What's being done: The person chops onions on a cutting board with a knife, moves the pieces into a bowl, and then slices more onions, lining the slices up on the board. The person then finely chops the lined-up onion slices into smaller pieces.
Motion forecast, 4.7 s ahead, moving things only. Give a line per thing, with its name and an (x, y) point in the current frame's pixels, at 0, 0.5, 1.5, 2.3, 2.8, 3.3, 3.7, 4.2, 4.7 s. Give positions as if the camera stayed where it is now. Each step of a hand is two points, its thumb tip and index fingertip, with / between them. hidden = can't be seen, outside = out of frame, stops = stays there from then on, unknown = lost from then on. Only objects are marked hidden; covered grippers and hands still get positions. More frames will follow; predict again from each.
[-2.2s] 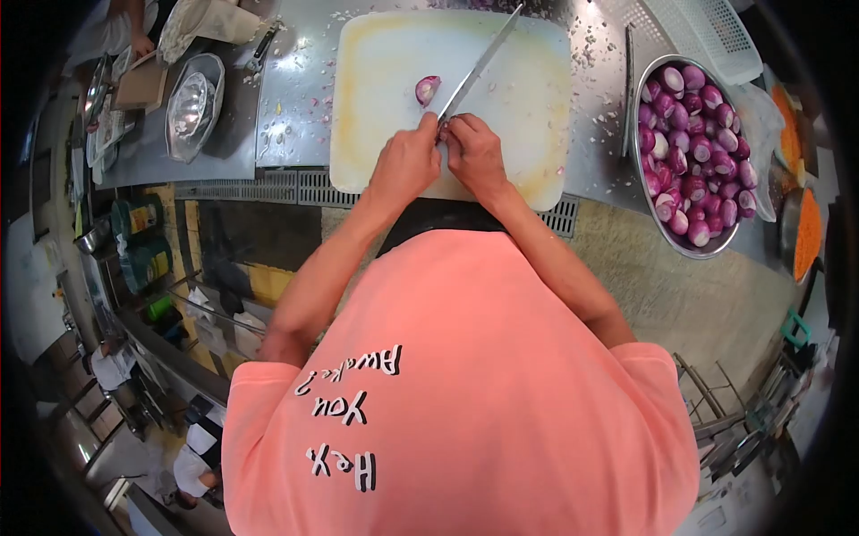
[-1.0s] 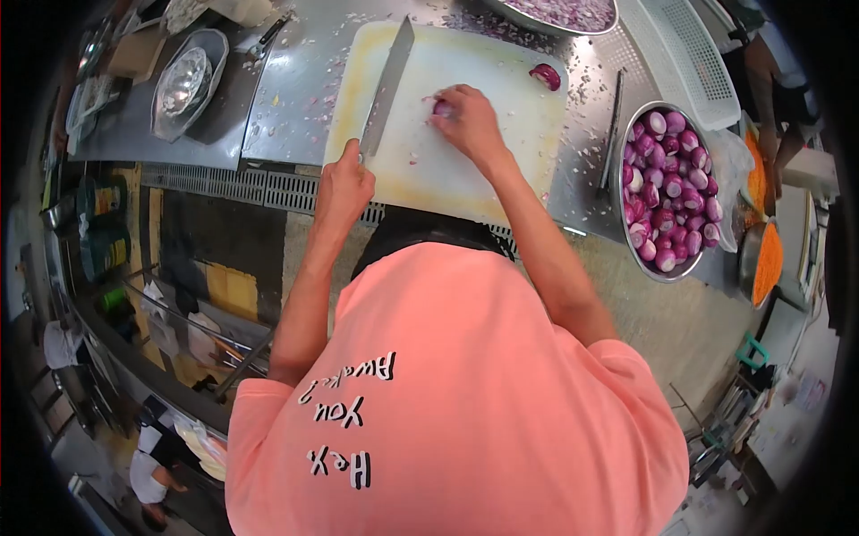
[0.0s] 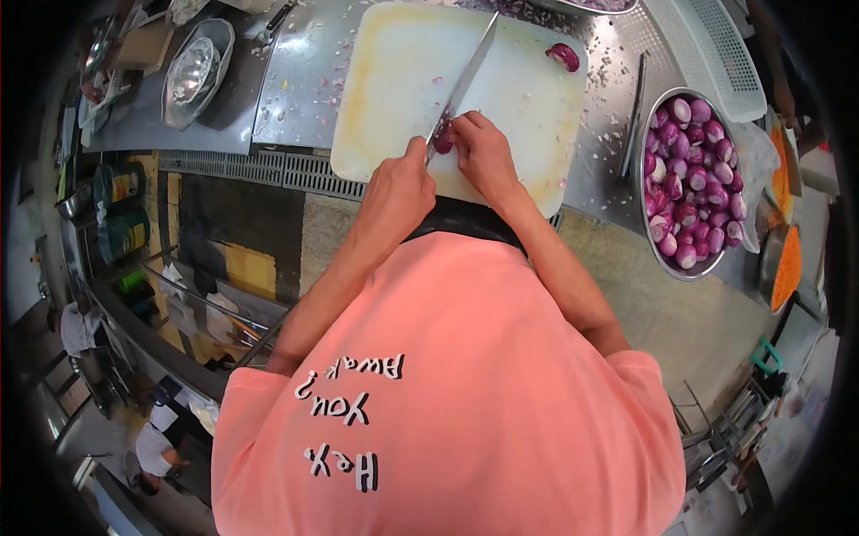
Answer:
large kitchen knife: (463, 83) (478, 73) (402, 70) (413, 62) (438, 93) (451, 109) (473, 88) (446, 79) (471, 78)
red onion half: (444, 138) (451, 138) (548, 66) (555, 71) stops
red onion half: hidden hidden hidden (656, 122) (466, 107) (464, 107) (468, 110) (447, 139) (445, 140)
red onion half: hidden hidden hidden hidden hidden hidden (455, 105) (429, 91) (429, 91)
left hand: (424, 170)/(421, 154) (440, 149)/(435, 135) (386, 153)/(376, 132) (389, 138)/(380, 117) (388, 178)/(383, 159) (402, 196)/(397, 176) (427, 167)/(425, 144) (407, 160)/(400, 144) (428, 159)/(423, 141)
right hand: (459, 134)/(456, 130) (461, 136)/(460, 131) (545, 71)/(538, 55) (653, 120)/(661, 111) (482, 102)/(484, 96) (481, 100)/(478, 96) (480, 103)/(479, 99) (452, 141)/(447, 128) (459, 138)/(454, 135)

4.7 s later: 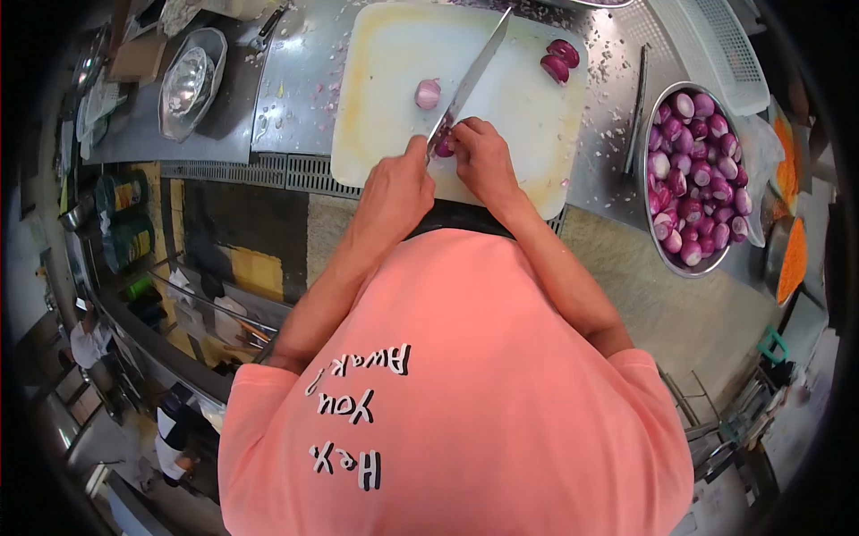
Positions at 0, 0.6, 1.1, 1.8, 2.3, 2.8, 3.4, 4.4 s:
large kitchen knife: (468, 80) (482, 86) (413, 71) (390, 78) (393, 81) (446, 92) (473, 76) (397, 75)
red onion half: (444, 143) (449, 143) (448, 142) (551, 88) stops
red onion half: (428, 94) (428, 94) (428, 94) (427, 97) (456, 137) (446, 142) stops
left hand: (428, 165)/(422, 147) (436, 165)/(432, 149) (386, 157)/(379, 143) (374, 162)/(364, 142) (373, 163)/(365, 153) (411, 185)/(404, 166) (439, 160)/(432, 142) (376, 159)/(370, 145)
right hand: (459, 141)/(454, 138) (463, 144)/(462, 143) (440, 142)/(450, 131) (422, 108)/(421, 82) (453, 150)/(462, 119) (459, 137)/(456, 134) (463, 137)/(460, 135) (444, 153)/(435, 142)

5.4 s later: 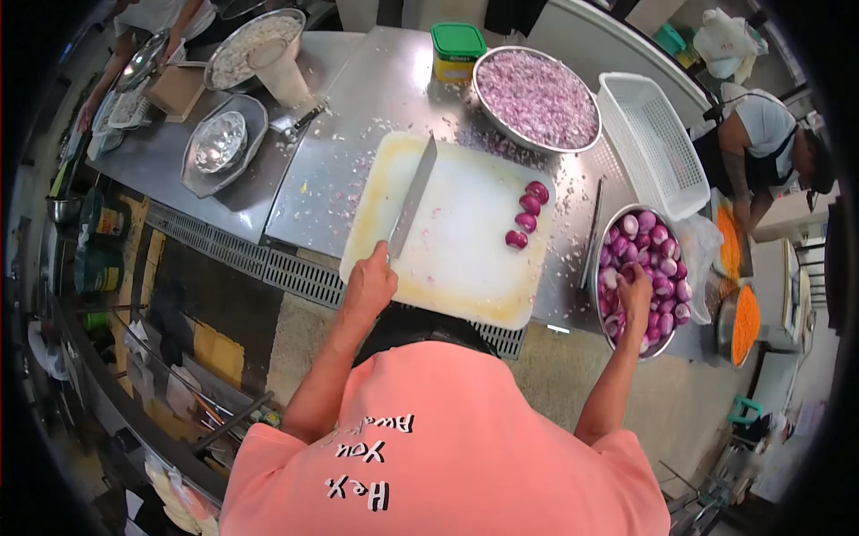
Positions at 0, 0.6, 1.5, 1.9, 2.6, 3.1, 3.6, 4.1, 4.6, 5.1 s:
large kitchen knife: (412, 198) (414, 198) (453, 220) (434, 217) (458, 214) (468, 211) (470, 215) (409, 190) (402, 198) (406, 204)
red onion half: (628, 273) (472, 225) (442, 240) (430, 261) (429, 263) (433, 263) (432, 262) (427, 260) (504, 250) (509, 253)
red onion half: hidden hidden (432, 234) (420, 229) (420, 229) (420, 229) (420, 229) (420, 229) (420, 229) (433, 254)
left hand: (387, 267)/(383, 249) (386, 264)/(385, 244) (412, 287)/(411, 271) (394, 280)/(393, 269) (416, 279)/(413, 265) (429, 270)/(427, 256) (427, 283)/(427, 271) (385, 261)/(378, 251) (376, 265)/(371, 246) (377, 267)/(372, 250)
right hand: (618, 273)/(627, 262) (467, 237)/(471, 205) (455, 238)/(453, 231) (436, 270)/(432, 246) (442, 261)/(442, 259) (444, 264)/(445, 262) (448, 267)/(448, 262) (425, 262)/(433, 251) (497, 253)/(494, 236) (440, 262)/(443, 246)

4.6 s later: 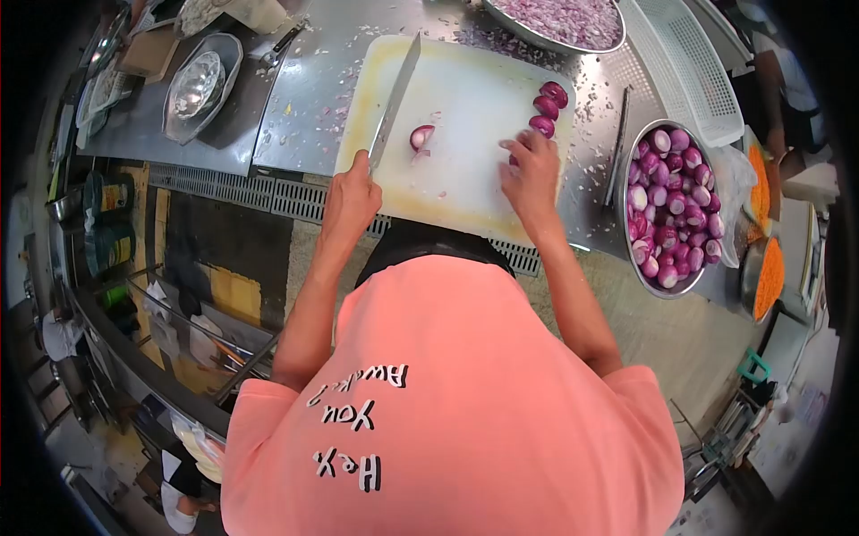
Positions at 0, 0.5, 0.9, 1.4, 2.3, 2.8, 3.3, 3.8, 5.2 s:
large kitchen knife: (393, 103) (397, 108) (450, 119) (472, 108) (479, 121) (405, 99) (416, 99) (550, 126) (437, 140)
red onion half: (421, 137) (436, 164) (430, 170) (434, 170) (433, 167) (420, 166) (511, 172) (524, 177) hidden
left hand: (369, 179)/(362, 160) (369, 182)/(363, 163) (405, 197)/(402, 174) (424, 179)/(422, 163) (424, 191)/(426, 177) (377, 172)/(371, 161) (388, 173)/(384, 160) (531, 192)/(523, 172) (402, 211)/(400, 185)
right hand: (509, 160)/(505, 141) (443, 172)/(445, 153) (446, 164)/(442, 158) (446, 167)/(445, 166) (450, 172)/(447, 166) (413, 172)/(419, 163) (518, 188)/(508, 175) (531, 194)/(524, 181) (514, 161)/(520, 140)

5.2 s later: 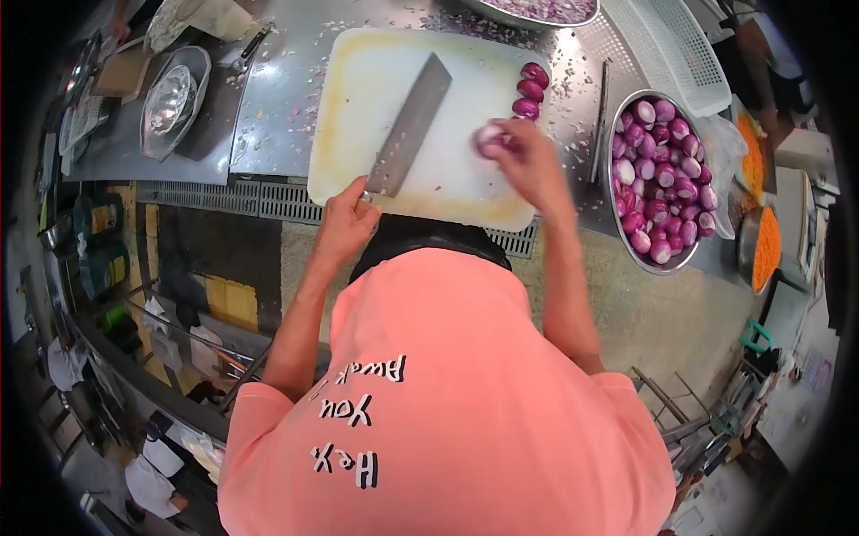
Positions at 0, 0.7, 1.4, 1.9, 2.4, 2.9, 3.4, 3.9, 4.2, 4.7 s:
large kitchen knife: (408, 130) (409, 147) (407, 112) (435, 101) (447, 98) (447, 104) (361, 84) (348, 103) (350, 101) (373, 102)
red onion half: (491, 139) (430, 138) (415, 164) (411, 164) (417, 166) (416, 165) (408, 165) (507, 178) (512, 185) (512, 185)
red onion half: hidden (419, 133) (384, 111) (384, 111) (384, 111) (384, 111) (384, 111) (384, 111) (383, 115) (438, 152)
left hand: (378, 206)/(375, 179) (365, 235)/(367, 200) (375, 191)/(370, 170) (401, 178)/(394, 157) (408, 177)/(404, 158) (412, 186)/(407, 163) (351, 171)/(345, 151) (340, 181)/(334, 155) (341, 178)/(335, 156) (357, 185)/(350, 165)
right hand: (488, 144)/(493, 122) (443, 128)/(440, 123) (420, 167)/(415, 147) (426, 160)/(423, 153) (431, 162)/(425, 155) (433, 165)/(429, 161) (409, 167)/(411, 157) (475, 176)/(472, 155) (382, 126)/(381, 108) (440, 152)/(440, 140)

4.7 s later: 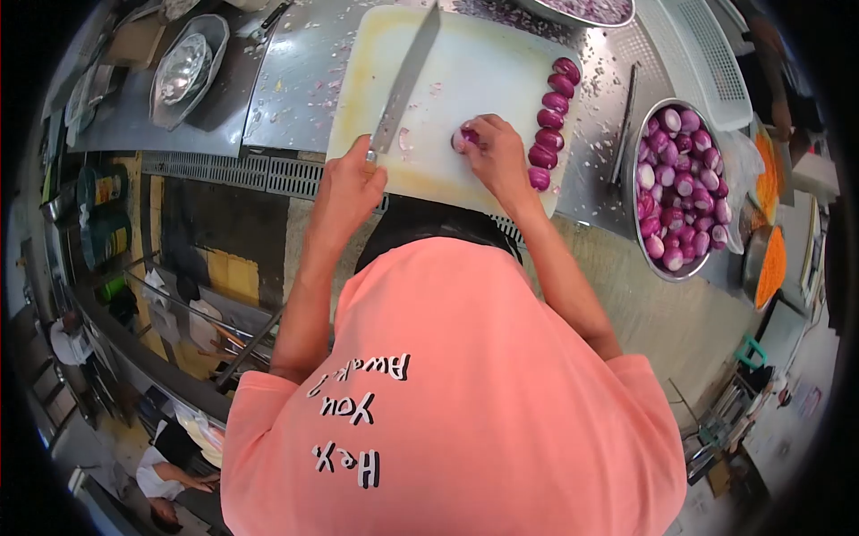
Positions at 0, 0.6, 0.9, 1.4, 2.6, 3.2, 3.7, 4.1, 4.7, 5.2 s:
large kitchen knife: (405, 80) (485, 84) (492, 87) (493, 97) (504, 97) (392, 81) (393, 80) (401, 76) (404, 77) (448, 122)
red onion half: (466, 138) (451, 145) (453, 145) (453, 151) (460, 150) (470, 93) (539, 59) stops
peeled red onion: hidden hidden hidden hidden hidden hidden hidden (673, 129) (462, 112) (452, 115)
left hand: (382, 165)/(375, 144) (441, 153)/(438, 137) (444, 159)/(442, 140) (439, 175)/(439, 155) (453, 161)/(451, 147) (371, 164)/(367, 146) (370, 165)/(367, 142) (375, 155)/(374, 131) (378, 155)/(373, 132) (393, 206)/(396, 174)
right hand: (468, 138)/(469, 126) (461, 147)/(457, 140) (464, 149)/(461, 141) (469, 151)/(466, 145) (470, 153)/(469, 149) (476, 103)/(468, 92) (647, 93)/(657, 83) (660, 118)/(682, 113) (461, 121)/(476, 91) (466, 113)/(466, 109)

